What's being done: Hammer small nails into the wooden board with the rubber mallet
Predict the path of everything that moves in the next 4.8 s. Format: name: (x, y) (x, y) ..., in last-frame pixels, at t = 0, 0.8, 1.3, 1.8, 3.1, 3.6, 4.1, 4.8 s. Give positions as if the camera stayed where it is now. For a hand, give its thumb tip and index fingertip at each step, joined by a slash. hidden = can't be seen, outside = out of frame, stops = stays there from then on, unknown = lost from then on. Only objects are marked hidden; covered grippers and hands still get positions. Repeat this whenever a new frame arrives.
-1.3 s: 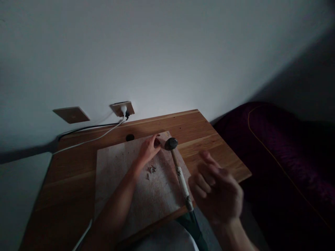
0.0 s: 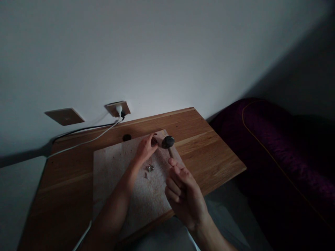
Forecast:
left hand: (156, 144)/(158, 135) (156, 144)/(158, 135) (155, 144)/(158, 136) (156, 144)/(158, 136) (157, 144)/(159, 139) (158, 143)/(157, 142) stops
right hand: (177, 166)/(171, 162) (187, 172)/(191, 168) (208, 159)/(203, 178) (188, 164)/(184, 174) (187, 166)/(188, 176) (186, 166)/(187, 172) (191, 166)/(190, 167) (188, 167)/(188, 169)

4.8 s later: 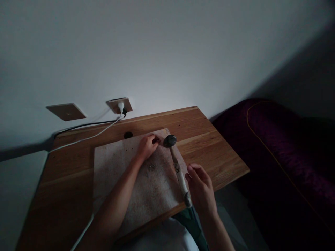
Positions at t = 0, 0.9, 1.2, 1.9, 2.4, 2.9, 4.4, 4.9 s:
rubber mallet with black head: (177, 167) (177, 167) (177, 167) (177, 165) (174, 158) stops
left hand: (158, 141)/(158, 143) (159, 141)/(159, 142) (158, 141)/(158, 142) (158, 143)/(160, 139) (157, 144)/(160, 134) (159, 141)/(159, 140) (160, 142)/(159, 138) (160, 143)/(160, 136)
right hand: (190, 167)/(190, 169) (191, 167)/(191, 177) (192, 165)/(189, 169) (175, 171)/(175, 168) (169, 162)/(170, 156) (172, 163)/(171, 161) (170, 163)/(170, 160) (169, 162)/(169, 159)

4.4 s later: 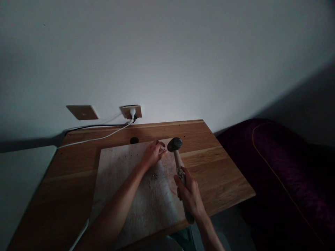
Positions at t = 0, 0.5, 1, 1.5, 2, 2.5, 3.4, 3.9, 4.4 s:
left hand: (165, 151)/(165, 147) (166, 152)/(166, 145) (164, 150)/(165, 150) (164, 154)/(166, 143) (162, 151)/(165, 147) (149, 167)/(157, 165) (156, 151)/(159, 150) stops
right hand: (175, 174)/(175, 171) (175, 173)/(174, 170) (176, 176)/(176, 173) (171, 174)/(171, 168) (177, 179)/(176, 175) stops

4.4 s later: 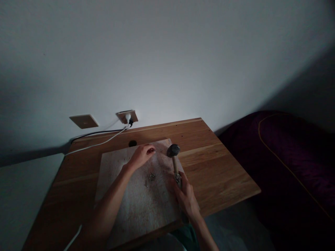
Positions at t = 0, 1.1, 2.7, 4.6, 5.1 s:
rubber mallet with black head: (177, 176) (177, 176) (164, 170) (165, 170) (172, 175)
left hand: (154, 152)/(156, 152) (154, 152)/(155, 153) (156, 156)/(154, 144) (154, 153)/(155, 150) (152, 155)/(154, 144)
right hand: (173, 178)/(173, 175) (172, 178)/(172, 174) (159, 171)/(160, 169) (161, 171)/(162, 169) (167, 177)/(168, 176)

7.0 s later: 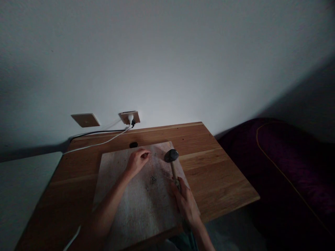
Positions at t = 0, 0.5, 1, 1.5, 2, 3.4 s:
rubber mallet with black head: (176, 182) (176, 182) (175, 181) (160, 174) stops
left hand: (148, 155)/(151, 154) (150, 156)/(150, 152) (150, 157)/(150, 155) (150, 159)/(148, 146) (149, 156)/(149, 157) (149, 156)/(149, 155)

